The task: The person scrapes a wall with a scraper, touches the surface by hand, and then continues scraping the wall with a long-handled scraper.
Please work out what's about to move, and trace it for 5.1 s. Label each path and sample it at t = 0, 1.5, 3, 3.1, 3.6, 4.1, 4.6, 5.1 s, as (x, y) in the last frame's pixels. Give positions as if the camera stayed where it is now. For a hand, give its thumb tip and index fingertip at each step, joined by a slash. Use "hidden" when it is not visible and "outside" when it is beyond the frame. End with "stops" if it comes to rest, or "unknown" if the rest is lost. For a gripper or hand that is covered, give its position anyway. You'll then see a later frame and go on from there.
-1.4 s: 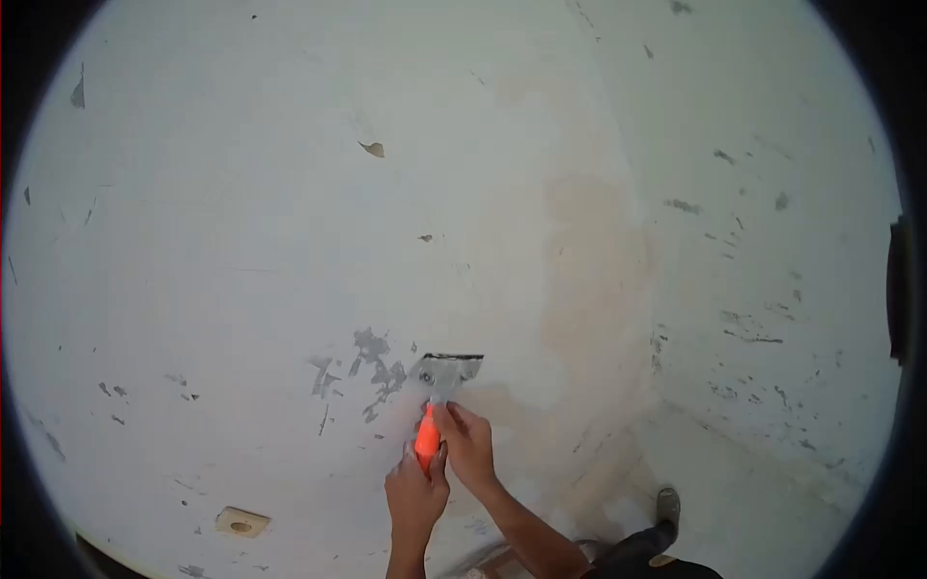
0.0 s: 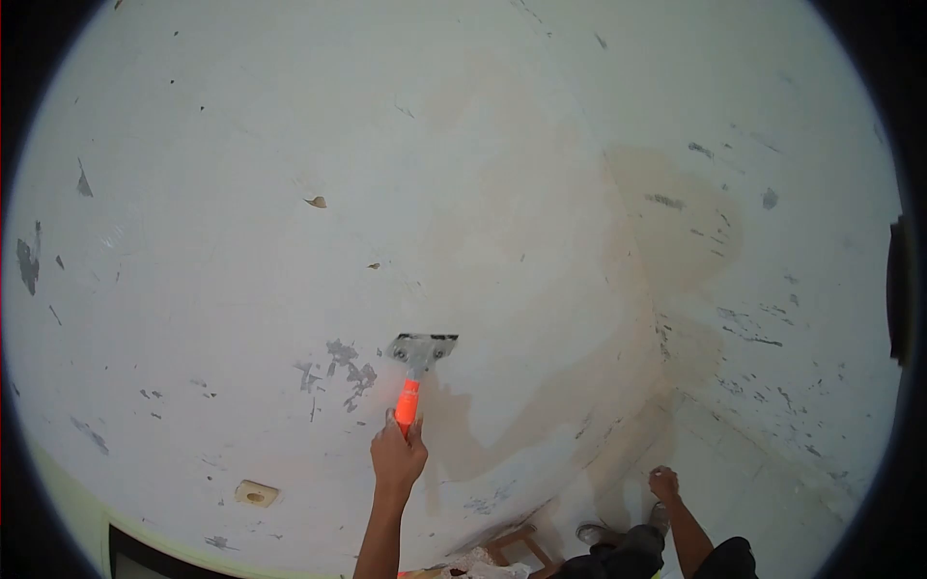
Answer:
orange-handled wall scraper: (407, 407) (410, 413) (446, 390) (445, 390) (446, 373) (466, 327) (455, 389) (453, 303)
left hand: (418, 424)/(403, 422) (423, 426)/(406, 423) (458, 400)/(440, 402) (457, 401)/(440, 402) (460, 383)/(434, 377) (481, 338)/(461, 341) (470, 397)/(453, 397) (467, 315)/(450, 310)
right hand: (652, 476)/(651, 475) (511, 242)/(522, 197) (531, 240)/(529, 206) (531, 240)/(530, 206) (533, 240)/(529, 205) (535, 233)/(530, 206) unknown

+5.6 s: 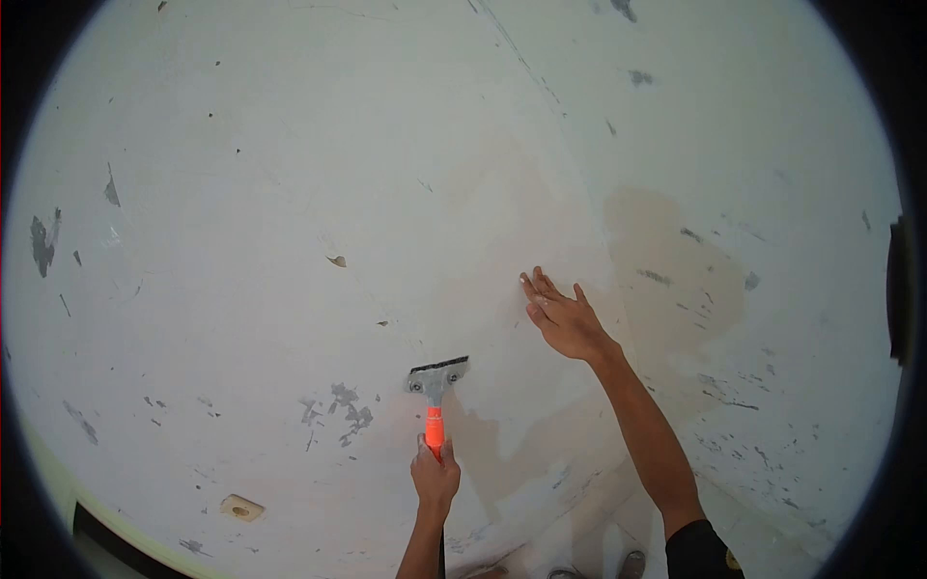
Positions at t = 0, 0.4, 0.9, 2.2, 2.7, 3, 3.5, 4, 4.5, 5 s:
orange-handled wall scraper: (435, 431) (436, 373) (451, 442) (484, 478) (530, 515) (539, 505) (539, 491) (513, 463) (507, 460) (500, 456)
left hand: (447, 441)/(427, 435) (449, 386)/(431, 378) (464, 449)/(449, 449) (496, 481)/(480, 478) (539, 526)/(517, 521) (556, 509)/(536, 508) (549, 495)/(537, 493) (508, 520)/(510, 509) (497, 537)/(501, 529) (496, 545)/(500, 539)

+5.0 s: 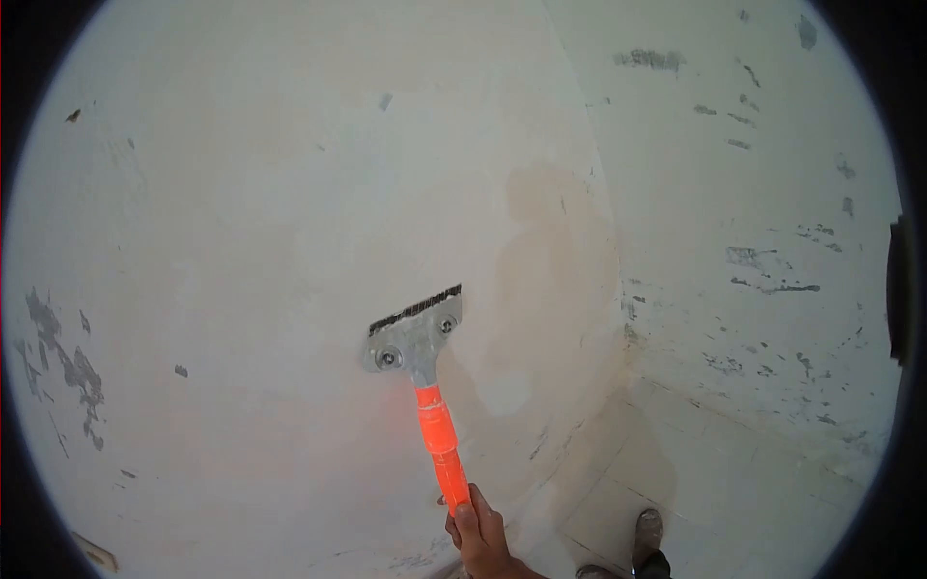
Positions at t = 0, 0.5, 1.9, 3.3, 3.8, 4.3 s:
orange-handled wall scraper: (439, 434) (433, 407) (455, 349) (470, 353) (480, 324) (468, 438)
left hand: (471, 564)/(475, 552) (473, 576)/(476, 566) outside/(480, 572) outside (493, 576)/(494, 568) outside
right hand: (460, 499)/(440, 492) (463, 482)/(437, 487) (493, 432)/(455, 443) (510, 435)/(470, 448) (515, 412)/(476, 427) (501, 498)/(480, 502)

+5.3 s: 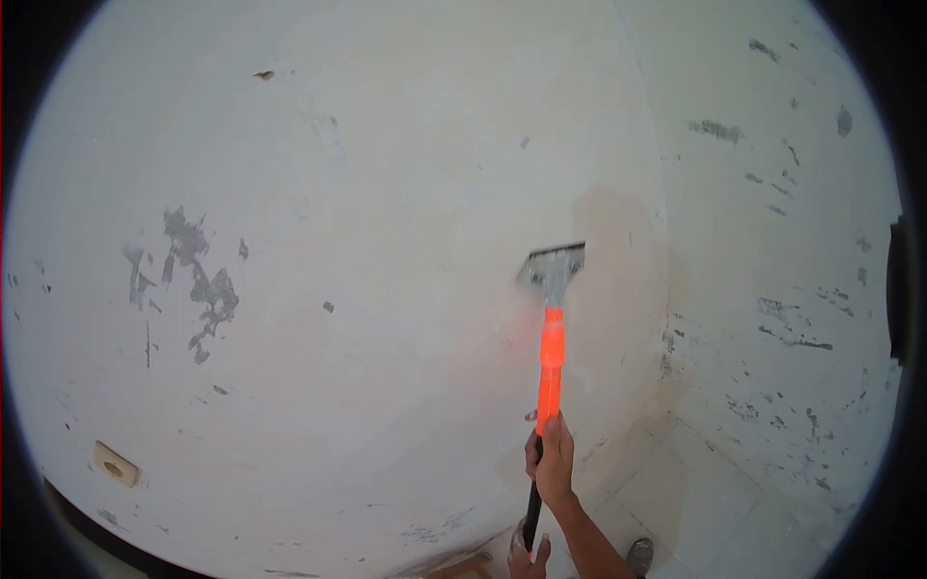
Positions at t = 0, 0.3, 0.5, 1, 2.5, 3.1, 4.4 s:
orange-handled wall scraper: (552, 355) (517, 439) (498, 434) (492, 451) (463, 458) (452, 452) (425, 451)
left hand: (540, 542)/(523, 527) (547, 559)/(541, 543) (538, 549)/(536, 535) (549, 572)/(552, 557) outside outside outside
right hand: (555, 416)/(529, 422) (524, 480)/(512, 480) (508, 476)/(502, 473) (507, 482)/(503, 477) (479, 501)/(477, 497) (470, 499)/(463, 495) (449, 498)/(454, 491)

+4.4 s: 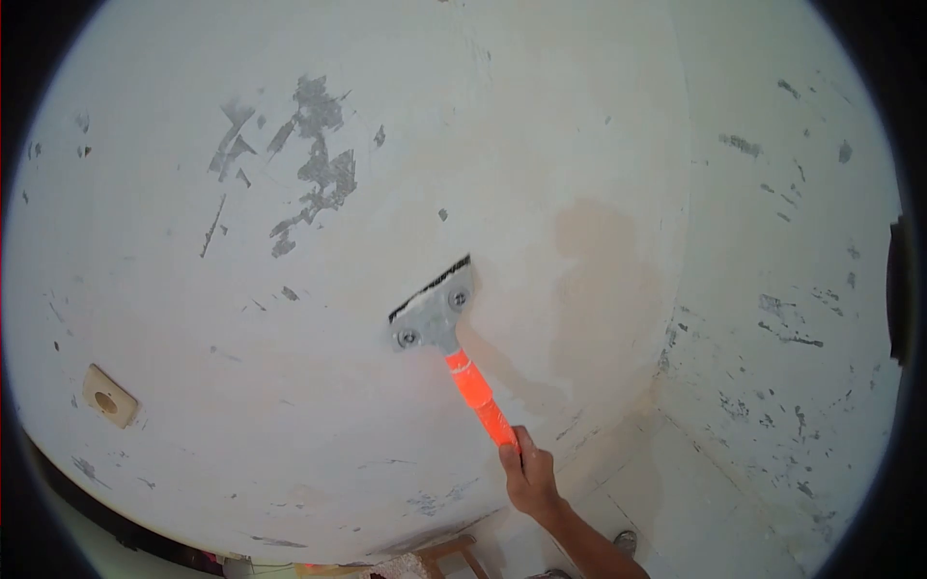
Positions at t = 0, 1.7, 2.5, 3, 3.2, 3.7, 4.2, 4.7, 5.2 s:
orange-handled wall scraper: (477, 394) (429, 370) (533, 505) (439, 460) (435, 453) (418, 449) (414, 441) (388, 432) (447, 447)
left hand: outside/(539, 578) outside/(534, 573) outside/(528, 571) (432, 475)/(438, 459) (430, 462)/(443, 457) (413, 462)/(428, 452) (409, 460)/(424, 447) (423, 538)/(429, 524) outside/(488, 572)
right hand: (501, 442)/(500, 438) (455, 431)/(454, 425) (554, 521)/(558, 510) (466, 490)/(465, 486) (460, 483)/(458, 470) (445, 484)/(443, 467) (443, 480)/(443, 475) (417, 476)/(417, 476) (462, 479)/(460, 481)

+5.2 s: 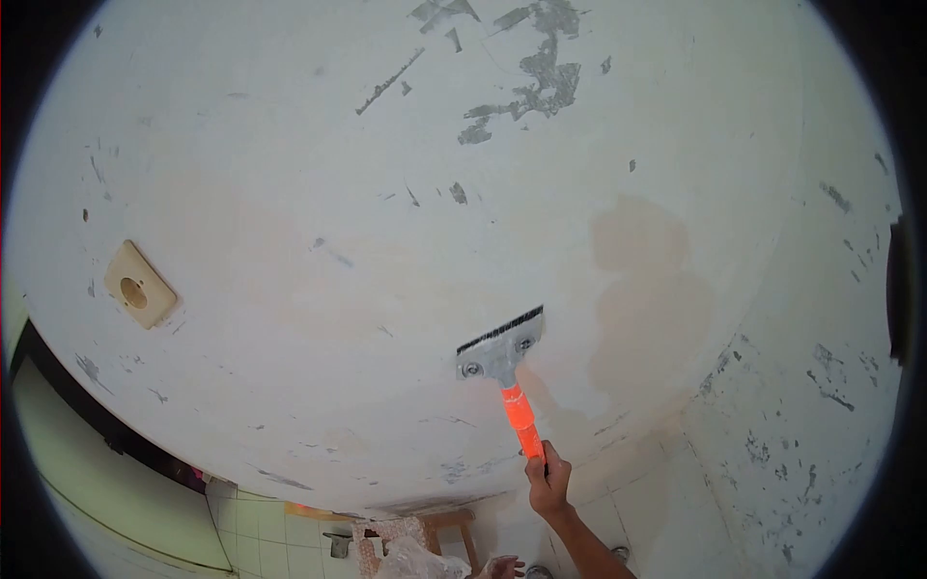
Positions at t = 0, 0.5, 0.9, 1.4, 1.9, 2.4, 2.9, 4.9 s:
orange-handled wall scraper: (521, 417) (494, 357) (501, 422) (442, 342) (473, 423) (390, 342) (443, 418) hidden
left hand: (510, 566)/(512, 557) (492, 561)/(498, 550) outside/(485, 573) outside outside outside outside unknown
right hand: (531, 454)/(524, 455) (501, 423)/(491, 426) (508, 458)/(501, 459) (451, 428)/(444, 432) (480, 466)/(474, 467) (407, 426)/(399, 430) (451, 464)/(445, 466) unknown

